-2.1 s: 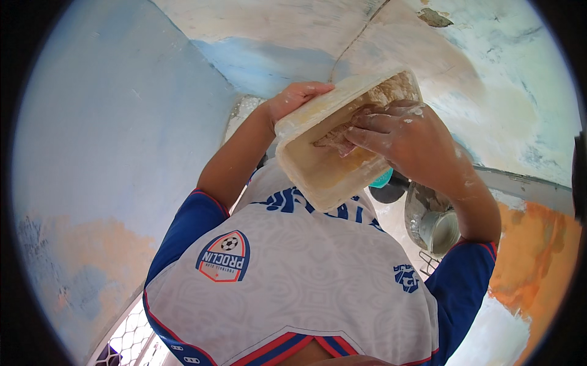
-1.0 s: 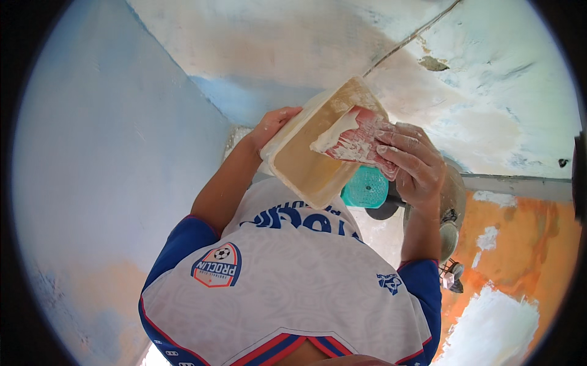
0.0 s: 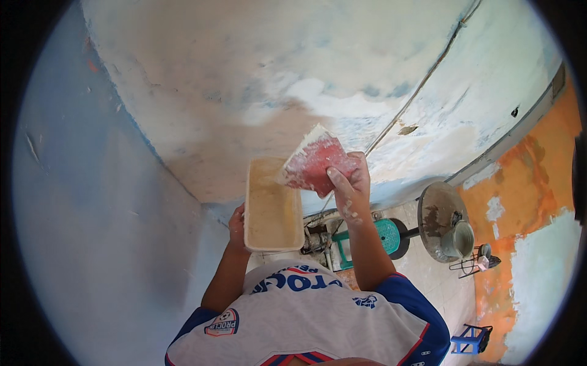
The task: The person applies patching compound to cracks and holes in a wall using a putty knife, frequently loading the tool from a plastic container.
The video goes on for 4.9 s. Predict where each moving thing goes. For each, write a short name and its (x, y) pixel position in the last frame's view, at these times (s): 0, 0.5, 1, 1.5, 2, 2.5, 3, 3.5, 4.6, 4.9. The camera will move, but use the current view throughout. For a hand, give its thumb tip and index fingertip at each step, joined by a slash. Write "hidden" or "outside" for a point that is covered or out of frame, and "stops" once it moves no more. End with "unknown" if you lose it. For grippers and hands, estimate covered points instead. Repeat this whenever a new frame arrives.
beige plastic tub: (274, 205) (236, 225) (237, 233) (239, 237) (243, 242) (243, 242) (248, 244) (249, 240) (240, 243) (220, 241)
red putty scraper: (316, 164) (284, 99) (273, 97) (294, 98) (299, 107) (301, 124) (294, 125) (281, 120) (281, 77) (271, 163)
left hand: (242, 206)/(261, 198) (209, 228)/(225, 220) (210, 233)/(225, 225) (209, 239)/(226, 230) (213, 243)/(231, 234) (213, 244)/(232, 235) (215, 244)/(235, 236) (217, 241)/(238, 234) (210, 248)/(229, 236) (205, 246)/(222, 231)
right hand: (332, 167)/(341, 157) (296, 106)/(301, 103) (290, 106)/(295, 106) (302, 105)/(308, 106) (308, 113)/(310, 109) (309, 126)/(307, 125) (308, 120)/(306, 118) (298, 119)/(296, 119) (296, 95)/(289, 92) (284, 159)/(286, 159)

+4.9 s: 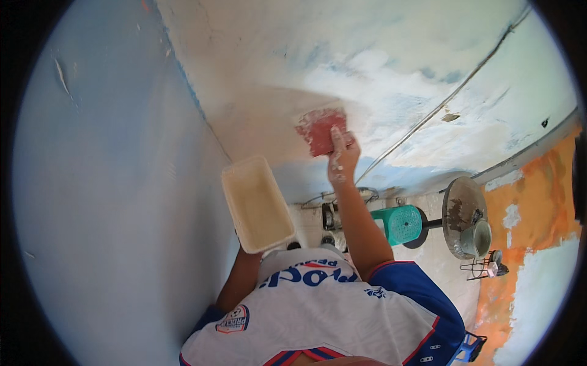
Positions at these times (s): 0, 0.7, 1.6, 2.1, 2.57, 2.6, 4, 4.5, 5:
beige plastic tub: (257, 204) (269, 203) (260, 205) (258, 205) (260, 200) (261, 200) (267, 200) (262, 204) (266, 205)
red putty scraper: (322, 129) (275, 223) (275, 223) (263, 224) (285, 221) (287, 220) (399, 84) (407, 89) (364, 92)
left hand: (240, 208)/(259, 194) (227, 222)/(243, 192) (218, 219)/(232, 190) (215, 218)/(231, 190) (214, 217)/(232, 187) (214, 217)/(232, 187) (224, 208)/(243, 189) (221, 213)/(238, 195) (223, 212)/(241, 194)
right hand: (336, 127)/(337, 127) (287, 228)/(281, 219) (284, 229)/(286, 228) (287, 239)/(287, 232) (303, 228)/(313, 224) (303, 227)/(313, 223) (397, 95)/(401, 93) (405, 99)/(410, 96) (370, 99)/(373, 91)

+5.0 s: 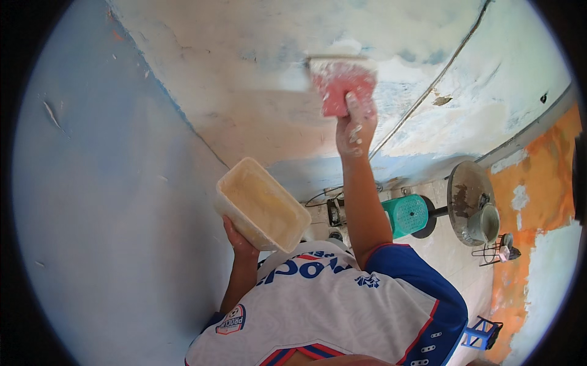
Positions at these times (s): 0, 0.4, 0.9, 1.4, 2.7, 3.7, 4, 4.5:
beige plastic tub: (263, 205) (258, 203) (265, 203) hidden (264, 202) (280, 211) (285, 209) (265, 211)
red putty scraper: (343, 83) (339, 94) (343, 80) (338, 57) (360, 73) (347, 57) (325, 124) (306, 121)
right hand: (350, 89)/(353, 82) (350, 97)/(356, 92) (349, 90)/(356, 87) (348, 69)/(349, 66) (378, 82)/(375, 78) (358, 66)/(354, 62) (332, 115)/(330, 115) (315, 113)/(314, 111)

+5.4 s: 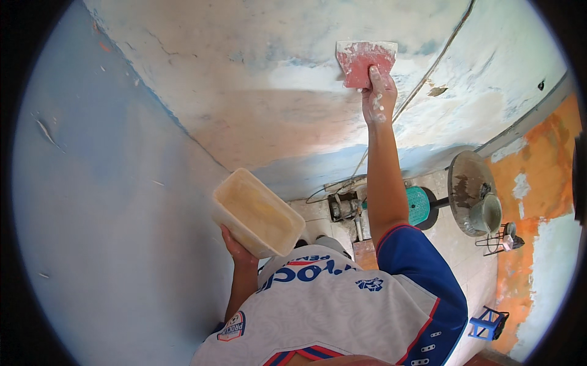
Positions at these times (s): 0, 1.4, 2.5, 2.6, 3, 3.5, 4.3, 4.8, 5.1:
beige plastic tub: (258, 213) (253, 211) (249, 210) (251, 210) (248, 209) (252, 208) (244, 212) (248, 214) (250, 212)
red putty scraper: (365, 62) (349, 105) (339, 105) (353, 65) (338, 121) (344, 120) (375, 60) (376, 55) (361, 117)
right hand: (376, 68)/(372, 65) (361, 103)/(355, 102) (354, 106)/(350, 106) (366, 73)/(362, 77) (349, 116)/(347, 117) (357, 114)/(353, 115) (387, 71)/(380, 70) (386, 68)/(381, 69) (376, 110)/(371, 108)

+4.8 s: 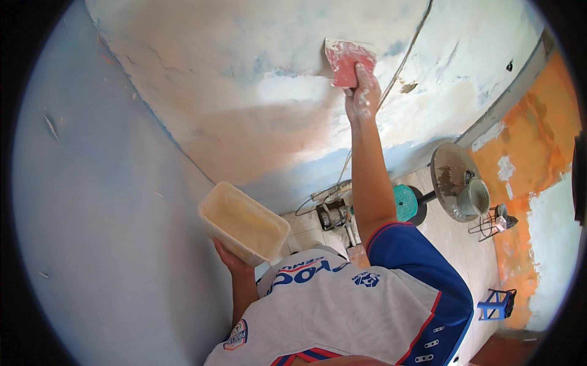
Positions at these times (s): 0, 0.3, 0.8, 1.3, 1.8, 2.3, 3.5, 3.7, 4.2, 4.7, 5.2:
beige plastic tub: (244, 224) (245, 222) (262, 218) (283, 216) (304, 213) (296, 203) (271, 189) (275, 195) (262, 201) (257, 207) (258, 205)
red putty scraper: (349, 61) (341, 120) (331, 128) (331, 119) (358, 116) (354, 58) (393, 66) (410, 72) (422, 66) (408, 60) (368, 47)
left hand: (213, 238)/(224, 219) (216, 236)/(228, 217) (232, 233)/(243, 214) unknown
right hand: (360, 72)/(356, 73) (354, 112)/(350, 110) (342, 118)/(337, 119) (340, 116)/(339, 116) (366, 113)/(370, 110) (358, 57)/(364, 58) (398, 66)/(401, 66) (418, 75)/(422, 76) (421, 64)/(424, 66) (410, 59)/(413, 60) (374, 46)/(378, 47)

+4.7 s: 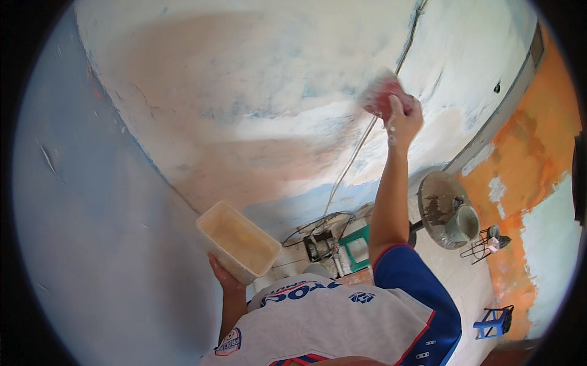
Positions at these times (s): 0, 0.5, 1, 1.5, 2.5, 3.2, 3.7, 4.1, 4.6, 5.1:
beige plastic tub: (238, 241) (239, 239) (257, 241) (291, 242) (345, 219) (351, 226) (339, 216) (323, 216) (298, 221) (265, 226)
red putty scraper: (385, 96) (345, 85) (293, 89) (392, 124) (391, 196) (423, 177) (399, 216) (406, 197) (369, 222) (331, 222)
left hand: (209, 254)/(223, 238) (210, 253)/(222, 237) (231, 260)/(239, 241) (271, 262)/(276, 238) (313, 229)/(326, 206) (321, 235)/(331, 217) (312, 232)/(326, 217) (299, 246)/(297, 224) (279, 257)/(263, 236) (244, 250)/(227, 240)
right hand: (387, 95)/(391, 95) (351, 83)/(355, 84) (302, 91)/(307, 84) (408, 123)/(411, 122) (396, 187)/(400, 185) (433, 177)/(437, 173) (409, 219)/(415, 213) (411, 204)/(417, 197) (372, 222)/(372, 216) (349, 220)/(350, 213)

